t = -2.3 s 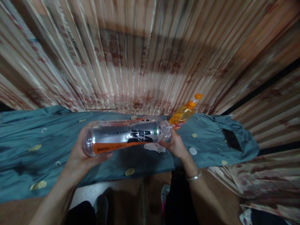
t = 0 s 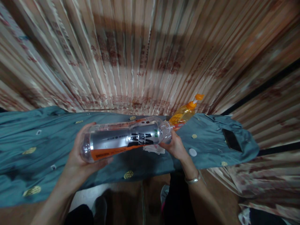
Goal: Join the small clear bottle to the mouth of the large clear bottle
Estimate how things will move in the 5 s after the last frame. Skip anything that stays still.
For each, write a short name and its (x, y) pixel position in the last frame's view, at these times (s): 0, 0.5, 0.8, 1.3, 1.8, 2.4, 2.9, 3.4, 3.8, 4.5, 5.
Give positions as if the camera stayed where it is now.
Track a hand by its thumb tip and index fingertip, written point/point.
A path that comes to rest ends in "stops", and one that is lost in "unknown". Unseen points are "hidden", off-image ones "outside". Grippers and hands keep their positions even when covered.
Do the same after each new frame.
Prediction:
left hand: (113, 156)/(94, 124) (112, 156)/(94, 124) (114, 156)/(95, 124) (114, 157)/(94, 123) (114, 158)/(92, 123) (114, 157)/(91, 122) (113, 155)/(97, 129) stops

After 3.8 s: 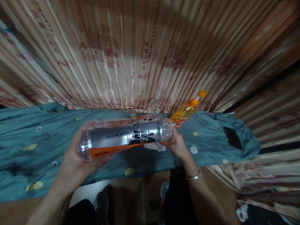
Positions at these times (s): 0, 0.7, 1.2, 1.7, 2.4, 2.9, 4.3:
left hand: (113, 153)/(97, 125) (113, 153)/(97, 124) (112, 154)/(98, 124) (112, 156)/(89, 119) (113, 154)/(92, 119) stops

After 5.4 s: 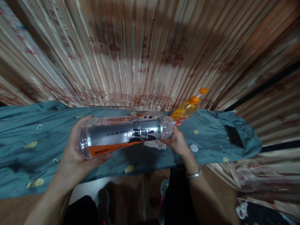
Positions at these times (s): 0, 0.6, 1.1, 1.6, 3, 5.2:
large clear bottle with silver and orange label: (124, 133) (125, 134) (125, 135) (125, 134) (130, 132) (138, 135)
left hand: (113, 153)/(91, 116) (113, 154)/(91, 117) (114, 153)/(92, 116) (114, 154)/(92, 117) (118, 151)/(98, 119) (122, 147)/(112, 124)

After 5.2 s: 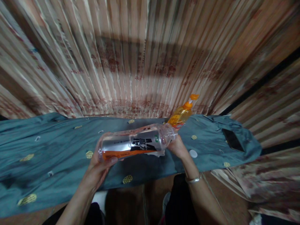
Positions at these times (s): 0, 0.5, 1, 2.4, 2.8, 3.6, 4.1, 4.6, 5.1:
large clear bottle with silver and orange label: (135, 142) (124, 131) (125, 133) (121, 137) stops
small clear bottle: (170, 137) (163, 133) stops
left hand: (120, 154)/(111, 132) (108, 140)/(99, 124) (110, 142)/(102, 127) (109, 152)/(98, 131) (109, 156)/(95, 131) (109, 155)/(95, 132) (110, 155)/(95, 133) (113, 154)/(94, 128) (112, 153)/(91, 126)

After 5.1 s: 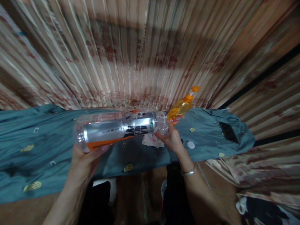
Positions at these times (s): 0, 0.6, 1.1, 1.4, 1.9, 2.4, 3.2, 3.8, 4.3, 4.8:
left hand: (113, 143)/(90, 116) (111, 142)/(94, 118) (108, 144)/(91, 120) (108, 144)/(88, 118) (108, 145)/(96, 127) (108, 145)/(97, 126) (108, 144)/(96, 127) (108, 143)/(97, 131) (107, 144)/(96, 129) (108, 144)/(91, 125)

